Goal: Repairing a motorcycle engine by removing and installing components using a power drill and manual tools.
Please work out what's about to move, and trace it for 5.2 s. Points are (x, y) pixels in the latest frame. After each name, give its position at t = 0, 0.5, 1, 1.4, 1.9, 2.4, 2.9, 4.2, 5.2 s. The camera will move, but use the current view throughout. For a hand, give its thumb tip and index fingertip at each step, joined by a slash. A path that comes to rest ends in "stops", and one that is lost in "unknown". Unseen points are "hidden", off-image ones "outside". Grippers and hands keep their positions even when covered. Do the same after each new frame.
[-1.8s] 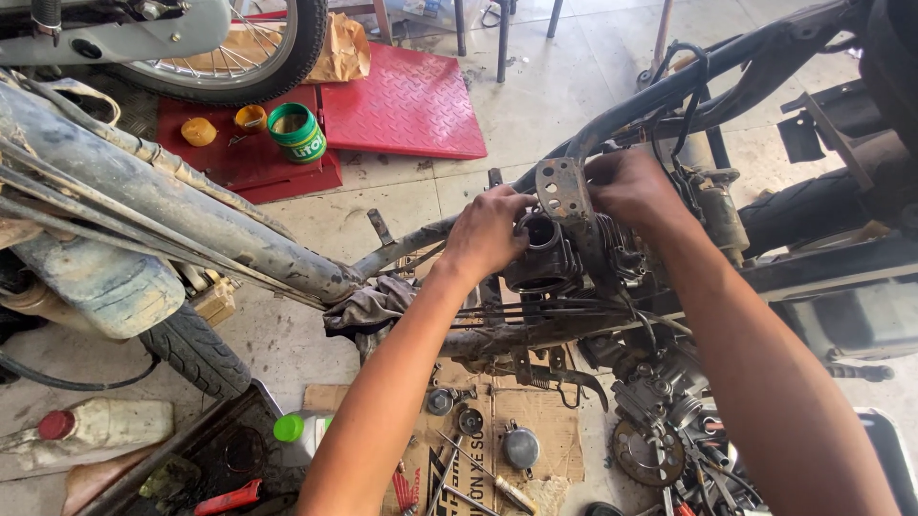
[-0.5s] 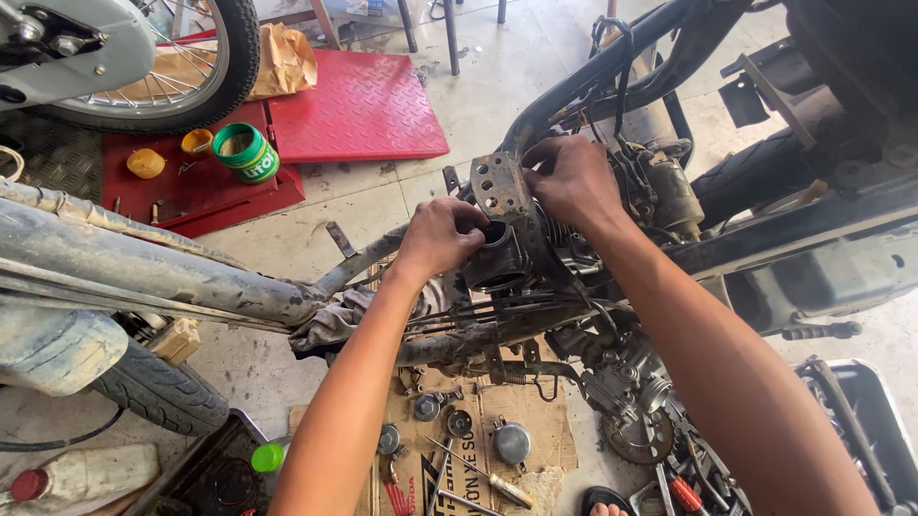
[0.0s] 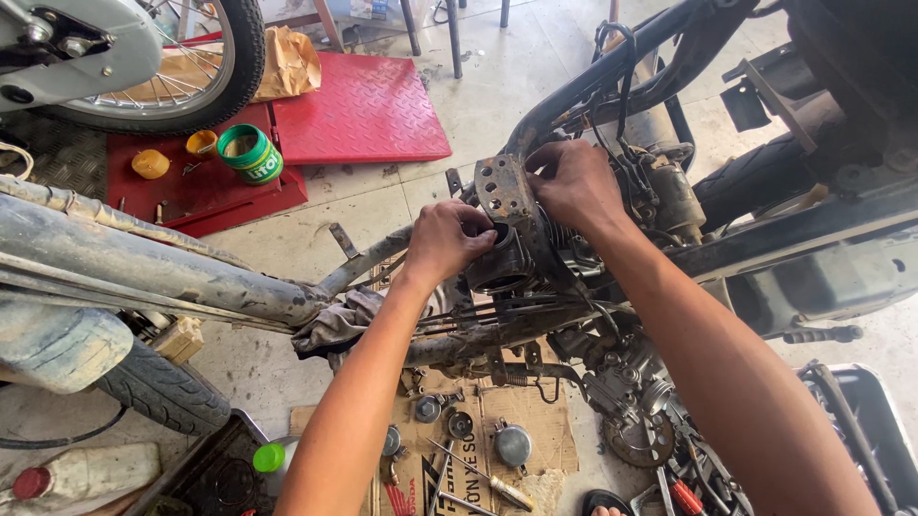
right hand: (529, 181)/(522, 171) (530, 183)/(521, 171) (530, 186)/(521, 173) (530, 184)/(521, 173) (528, 186)/(521, 173) (528, 186)/(520, 175) (527, 186)/(520, 176) (529, 187)/(523, 175) (517, 202)/(512, 187)

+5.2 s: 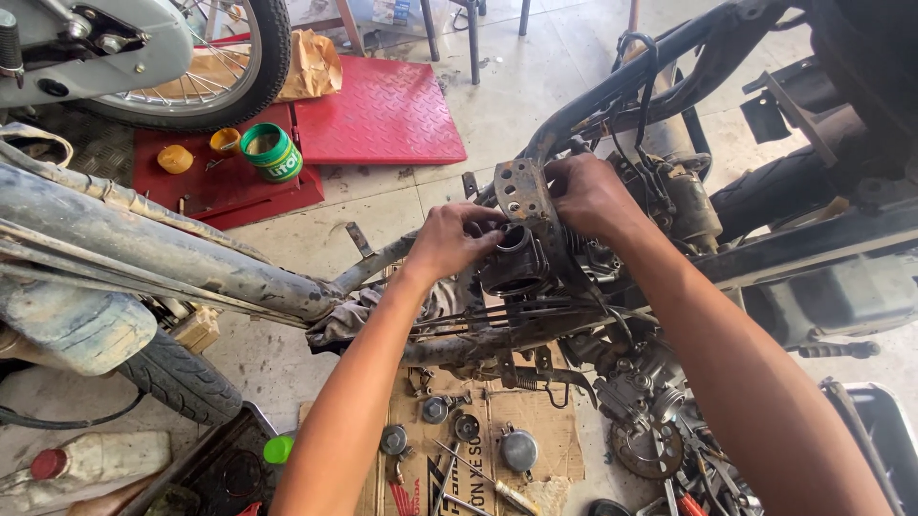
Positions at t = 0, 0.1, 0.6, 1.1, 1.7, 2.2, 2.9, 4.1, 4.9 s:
silver ring wrench: hidden hidden hidden hidden hidden hidden (530, 234) (529, 223) (567, 200)
right hand: (533, 206)/(529, 191) (533, 205)/(527, 190) (549, 187)/(547, 181) (562, 228)/(568, 239) (546, 173)/(541, 163) (556, 186)/(567, 201) (573, 249)/(572, 258) (576, 199)/(584, 213) (584, 222)/(585, 226)

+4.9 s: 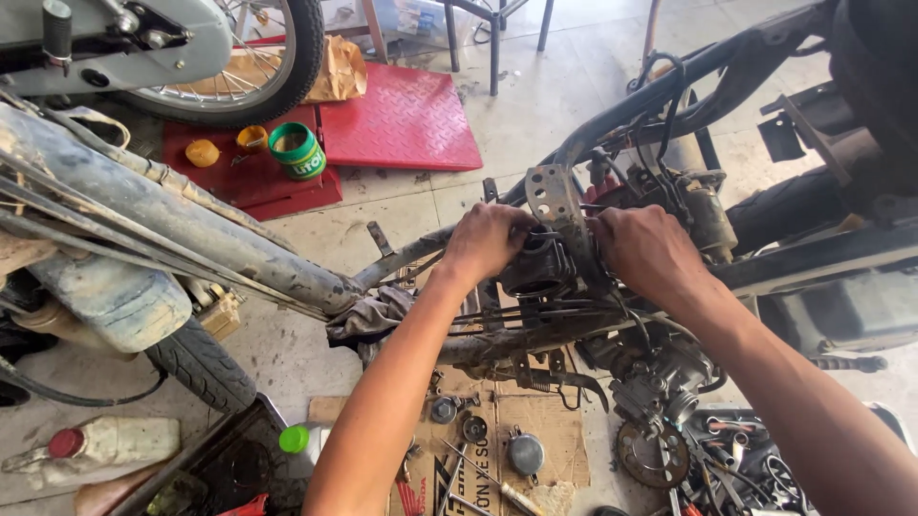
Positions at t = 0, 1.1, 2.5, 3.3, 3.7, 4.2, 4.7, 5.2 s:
silver ring wrench: (588, 208) (596, 202) (593, 208) (637, 214) (633, 219) (629, 214) (613, 212) (544, 221)
left hand: (525, 232)/(532, 228) (532, 240)/(531, 237) (535, 239)/(530, 236) (504, 289)/(502, 271) (495, 279)/(496, 259) (496, 277)/(497, 261) (499, 275)/(500, 261) (524, 243)/(527, 226)
right hand: (605, 229)/(605, 234) (605, 189)/(605, 199) (600, 194)/(599, 201) (657, 211)/(668, 208) (655, 221)/(659, 210) (655, 219)/(661, 210) (629, 210)/(626, 197) (588, 222)/(577, 203)

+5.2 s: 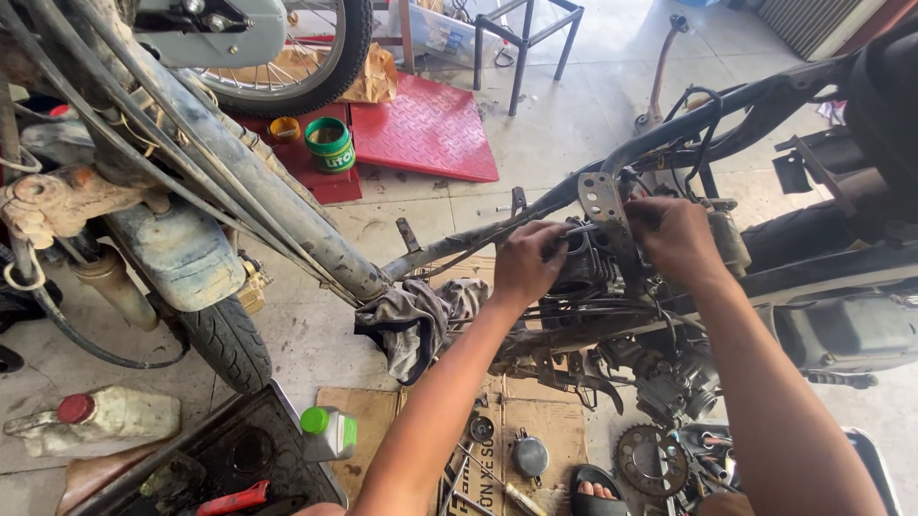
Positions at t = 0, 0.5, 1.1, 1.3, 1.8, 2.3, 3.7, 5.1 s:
silver ring wrench: (588, 225) (586, 230) (596, 235) (596, 235) (598, 238) (598, 238) (506, 386) (538, 334)
left hand: (566, 245)/(570, 229) (577, 259)/(574, 241) (591, 279)/(567, 243) (591, 277)/(566, 243) (592, 278)/(566, 226) (591, 278)/(562, 224) (526, 279)/(529, 264) (531, 275)/(533, 263)
right hand: (629, 229)/(620, 211) (624, 211)/(621, 194) (630, 222)/(631, 222) (631, 220)/(634, 231) (638, 226)/(639, 238) (639, 234)/(636, 244) (531, 414)/(521, 393) (543, 341)/(545, 330)

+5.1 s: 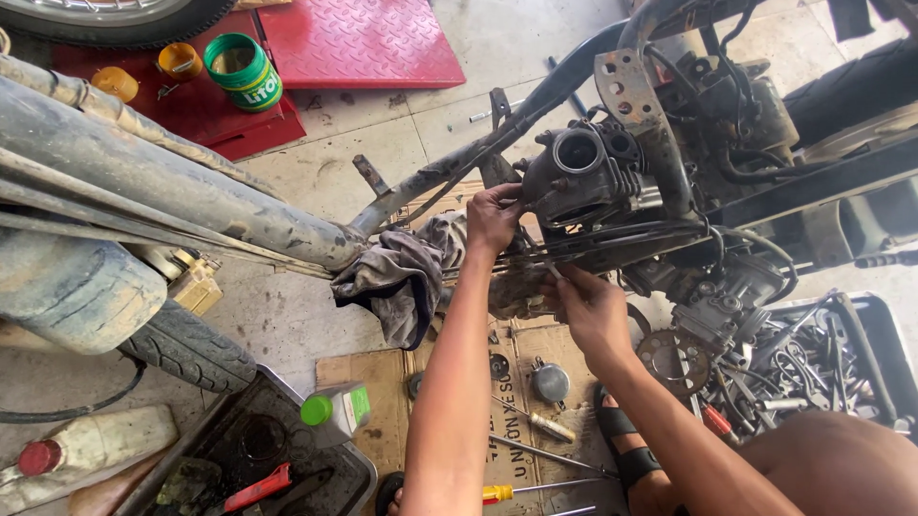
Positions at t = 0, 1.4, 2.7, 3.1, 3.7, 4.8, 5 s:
silver ring wrench: (554, 274) (538, 242) hidden hidden (519, 240) hidden hidden
left hand: (532, 202)/(532, 186) (535, 207)/(529, 184) (499, 206)/(506, 191) (518, 205)/(520, 190) (493, 193)/(489, 189) (516, 198)/(527, 188) (519, 197)/(525, 183)
right hand: (561, 282)/(560, 266) (538, 239)/(542, 239) (538, 231)/(538, 228) (543, 238)/(542, 222) (512, 276)/(530, 240) (528, 268)/(524, 243) (526, 266)/(524, 244)

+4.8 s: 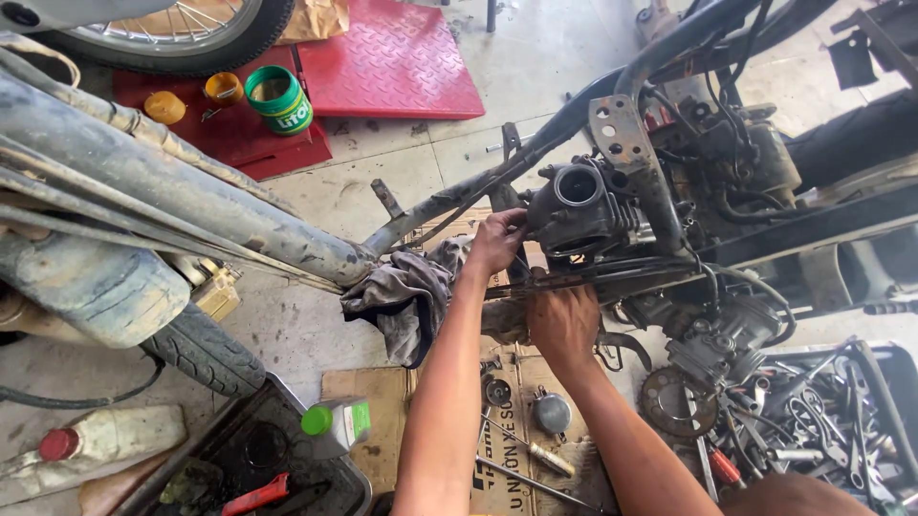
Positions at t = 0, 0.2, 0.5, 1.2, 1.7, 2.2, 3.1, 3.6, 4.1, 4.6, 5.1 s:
left hand: (529, 226)/(539, 217) (531, 225)/(537, 212) (532, 226)/(537, 221) (533, 227)/(532, 216) (536, 224)/(535, 216) (537, 223)/(539, 216) (536, 224)/(538, 218) (539, 229)/(539, 213) (541, 231)/(540, 212) (549, 228)/(544, 210) (539, 228)/(537, 215)

